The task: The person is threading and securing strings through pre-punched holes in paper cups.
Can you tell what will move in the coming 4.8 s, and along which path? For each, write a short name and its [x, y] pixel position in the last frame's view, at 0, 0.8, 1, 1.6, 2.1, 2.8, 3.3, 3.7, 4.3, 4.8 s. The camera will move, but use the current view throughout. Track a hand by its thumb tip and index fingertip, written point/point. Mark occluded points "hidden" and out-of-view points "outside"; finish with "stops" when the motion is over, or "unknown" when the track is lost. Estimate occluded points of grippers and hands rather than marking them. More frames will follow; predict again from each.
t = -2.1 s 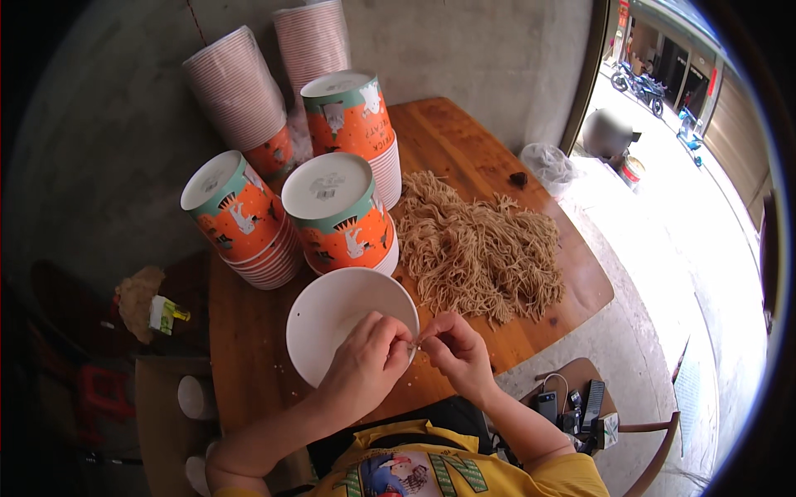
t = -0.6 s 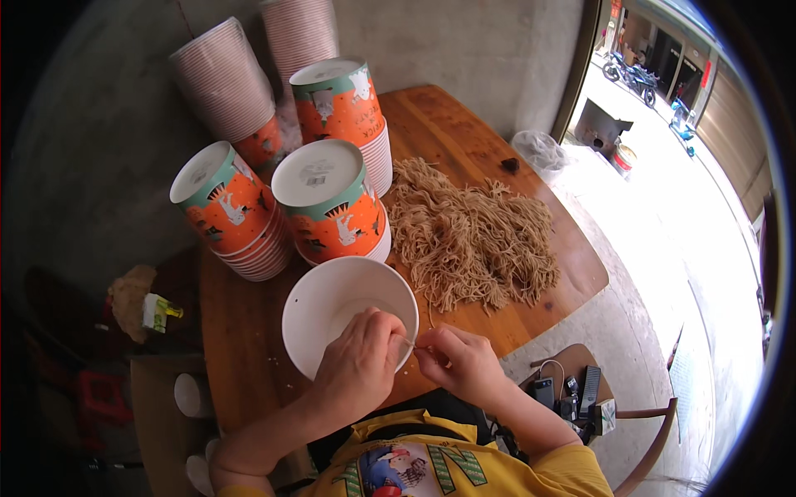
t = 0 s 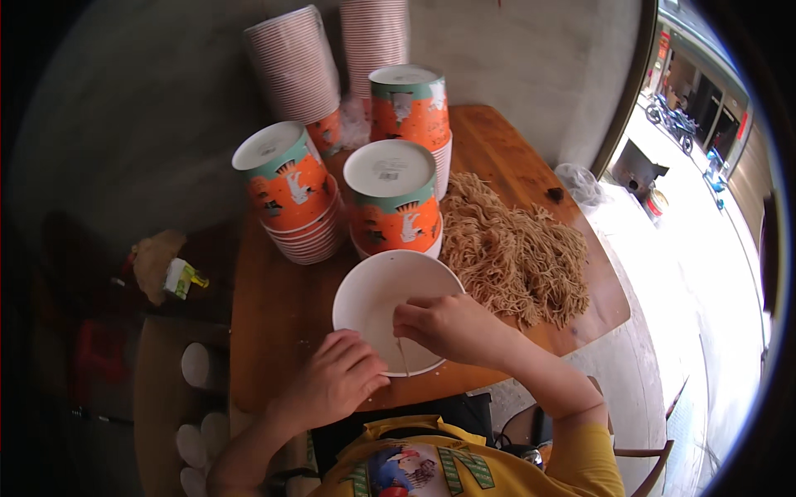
orange and teal paper cup: [393, 311] [378, 300] [378, 301] [351, 306] [342, 304] [350, 295] [336, 300] [336, 301] [340, 303] [348, 305]
piece of tan twine: [403, 353] [377, 331] [377, 331] [403, 276] [433, 273] [382, 297] [356, 302] [356, 304] [381, 322] [405, 333]
left hand: [385, 378]/[378, 369] [369, 374]/[370, 356] [370, 374]/[373, 358] [294, 314]/[293, 315] [290, 299]/[285, 303] [364, 331]/[369, 303] [347, 346]/[355, 307] [349, 350]/[358, 312] [377, 339]/[385, 327] [380, 319]/[380, 322]
right hand: [403, 334]/[405, 328] [386, 313]/[393, 304] [385, 311]/[393, 302] [505, 254]/[491, 250] [555, 245]/[543, 251] [419, 330]/[414, 326] [381, 337]/[379, 329] [381, 338]/[381, 332] [396, 344]/[399, 338] [437, 329]/[438, 327]

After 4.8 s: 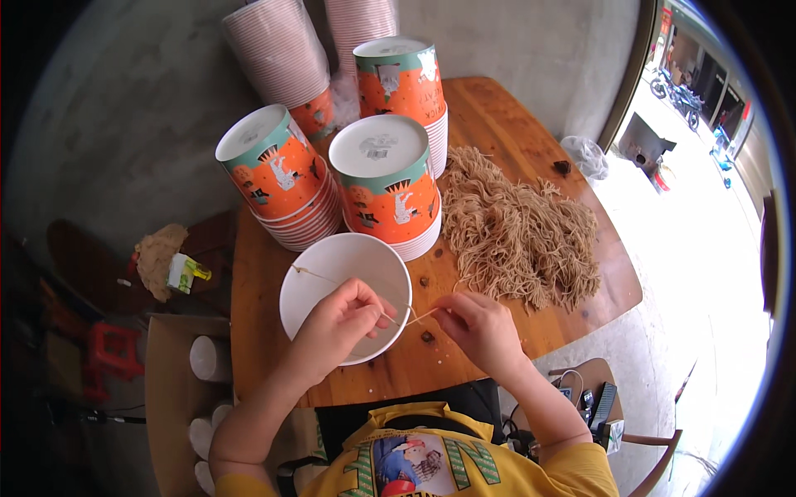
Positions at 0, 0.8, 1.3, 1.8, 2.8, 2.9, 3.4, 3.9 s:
piece of tan twine: [405, 322] [392, 277] [394, 255] [423, 274] [419, 301] [419, 299] [421, 311] [424, 318]
left hand: [378, 308]/[378, 311] [406, 305]/[414, 298] [419, 304]/[425, 307] [421, 299]/[428, 301] [419, 311]/[405, 286] [418, 312]/[404, 288] [414, 315]/[404, 293] [416, 322]/[408, 301]
right hand: [441, 315]/[442, 313] [424, 309]/[389, 305] [434, 286]/[410, 257] [413, 329]/[423, 323] [446, 298]/[436, 286] [446, 301]/[435, 287] [433, 311]/[431, 302] [435, 314]/[428, 300]

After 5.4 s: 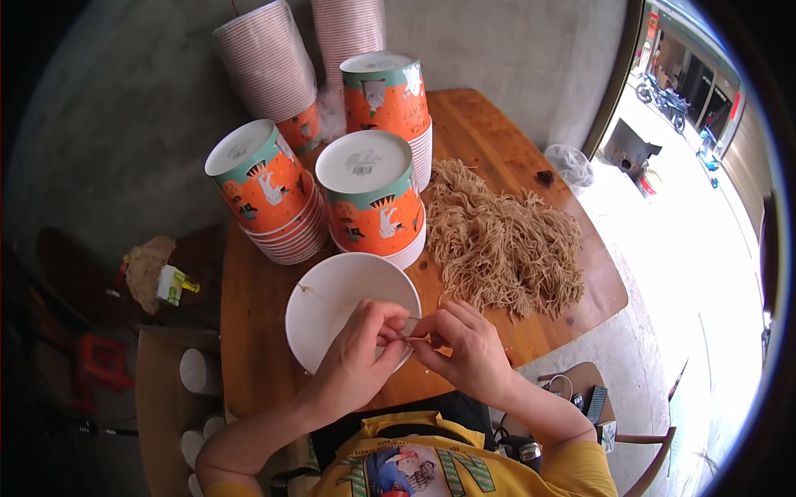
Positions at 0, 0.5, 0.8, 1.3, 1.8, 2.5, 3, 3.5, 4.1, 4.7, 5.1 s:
piece of tan twine: [409, 337] [406, 329] [406, 330] [406, 332] [403, 335] [413, 336] [417, 330] [418, 333] [420, 327] [411, 314] [420, 330]
left hand: [403, 344]/[401, 320] [397, 343]/[399, 332] [400, 347]/[402, 335] [401, 356]/[404, 343] [396, 356]/[397, 347] [408, 351]/[400, 319] [413, 348]/[406, 314] [414, 351]/[411, 322] [411, 346]/[412, 336] [410, 348]/[404, 326] [405, 347]/[402, 326]
right hand: [417, 344]/[426, 335] [421, 347]/[428, 336] [421, 348]/[424, 337] [421, 353]/[425, 349] [416, 361]/[419, 353] [422, 350]/[427, 339] [431, 350]/[430, 345] [431, 342]/[432, 334] [434, 333]/[435, 327] [436, 343]/[435, 334] [437, 354]/[439, 338]

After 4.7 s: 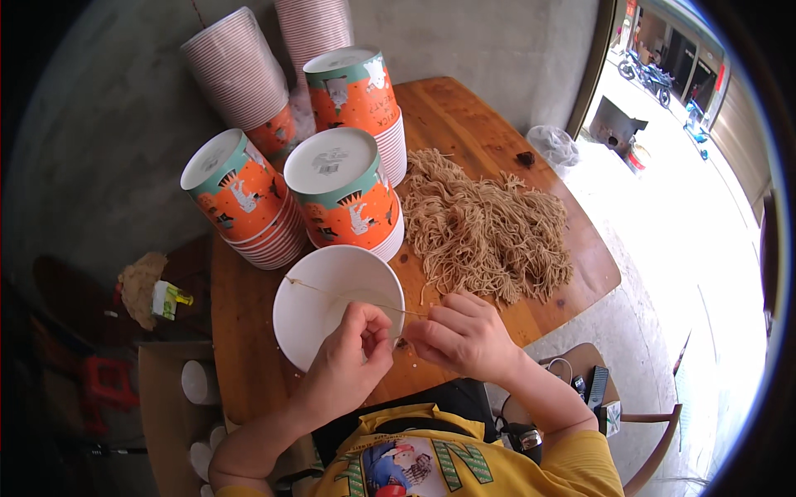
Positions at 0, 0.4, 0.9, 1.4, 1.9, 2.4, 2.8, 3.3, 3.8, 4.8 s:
orange and teal paper cup: [338, 306] [340, 306] [348, 301] [363, 306] [368, 308] [378, 307] [380, 308] [338, 316] [335, 311] [203, 145]
piece of tan twine: [388, 309] [399, 325] [394, 309] [397, 329] [410, 320] [434, 326] [425, 327] [359, 356] [354, 333] hidden
left hand: [391, 344]/[382, 322] [385, 343]/[380, 323] [388, 344]/[390, 336] [406, 353]/[402, 338] [420, 362]/[415, 346] [433, 354]/[426, 345] [418, 362]/[408, 355] [345, 382]/[334, 371] [355, 374]/[345, 375] [124, 137]/[155, 118]
right hand: [417, 337]/[413, 328] [419, 348]/[419, 332] [417, 337]/[421, 332] [420, 345]/[426, 339] [433, 352]/[435, 341] [452, 355]/[452, 343] [459, 356]/[454, 343] [368, 341]/[362, 332] [370, 309]/[363, 305] [218, 101]/[239, 87]

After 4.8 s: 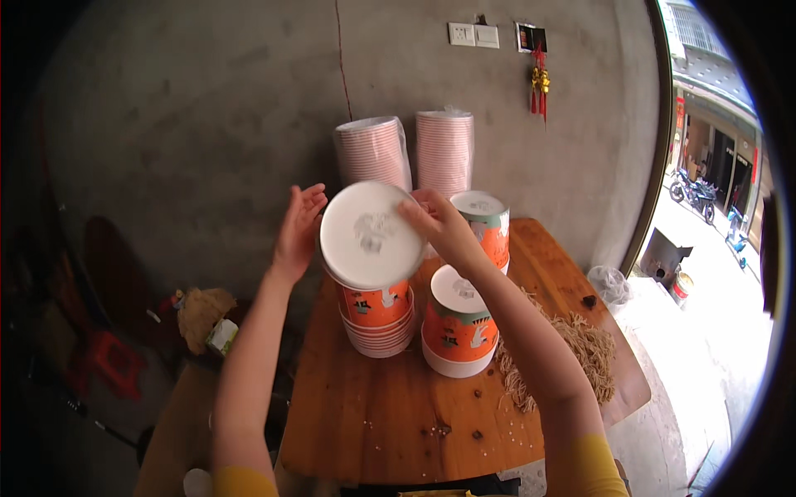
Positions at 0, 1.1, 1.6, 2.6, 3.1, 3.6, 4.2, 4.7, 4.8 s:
orange and teal paper cup: [372, 239] [374, 276] stops
orange and teal paper cup: [460, 316] [460, 301] [499, 360] [435, 394] [435, 394] [437, 392] [429, 399] stops
piece of tan twine: hidden hidden hidden [518, 421] [523, 439] [543, 433] [516, 427] [510, 426] [509, 427]
left hand: [297, 194]/[321, 190] [432, 363]/[410, 337] [457, 410]/[447, 365] outside/[460, 477] [447, 484]/[449, 473] [448, 417]/[450, 394] [408, 427]/[415, 405] [421, 428]/[419, 406] [420, 429]/[417, 409]
right hand: [405, 213]/[411, 204] [442, 293]/[443, 268] [560, 388]/[554, 349] [451, 493]/[451, 482] [458, 478]/[452, 479] [490, 441]/[495, 439] [452, 439]/[462, 433] [448, 447]/[457, 443] [447, 449]/[456, 443]

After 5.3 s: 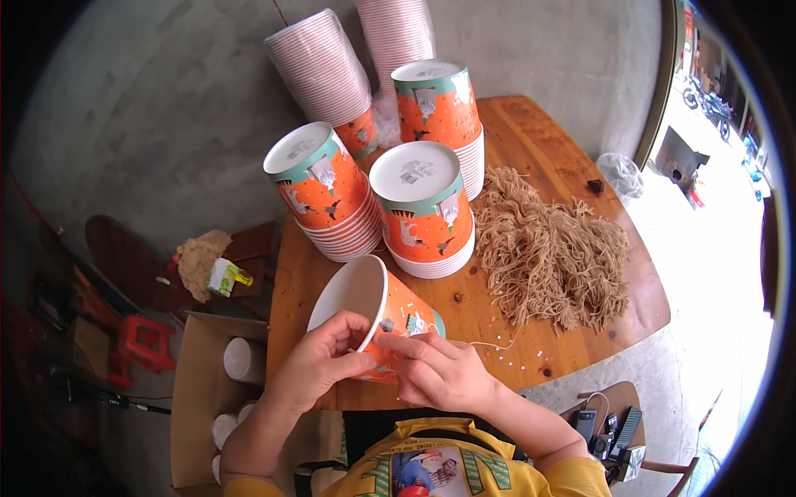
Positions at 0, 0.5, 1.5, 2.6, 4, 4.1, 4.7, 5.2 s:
orange and teal paper cup: [376, 319] [374, 319] [373, 325] [410, 322] [415, 322] [417, 321] stops
piece of tan twine: [480, 344] [490, 346] [499, 347] [481, 339] [482, 337] [482, 339] [484, 339] [481, 349]
left hand: [373, 356]/[375, 333] [382, 358]/[383, 333] [402, 348]/[410, 345] [473, 342]/[480, 331] [467, 343]/[464, 320] [466, 345]/[465, 320] [467, 349]/[477, 326] [466, 343]/[467, 335]
right hand: [406, 373]/[412, 364] [404, 350]/[421, 343] [416, 352]/[430, 347] [472, 314]/[460, 312] [475, 351]/[485, 337] [476, 350]/[485, 339] [480, 350]/[487, 340] [482, 355]/[487, 346]

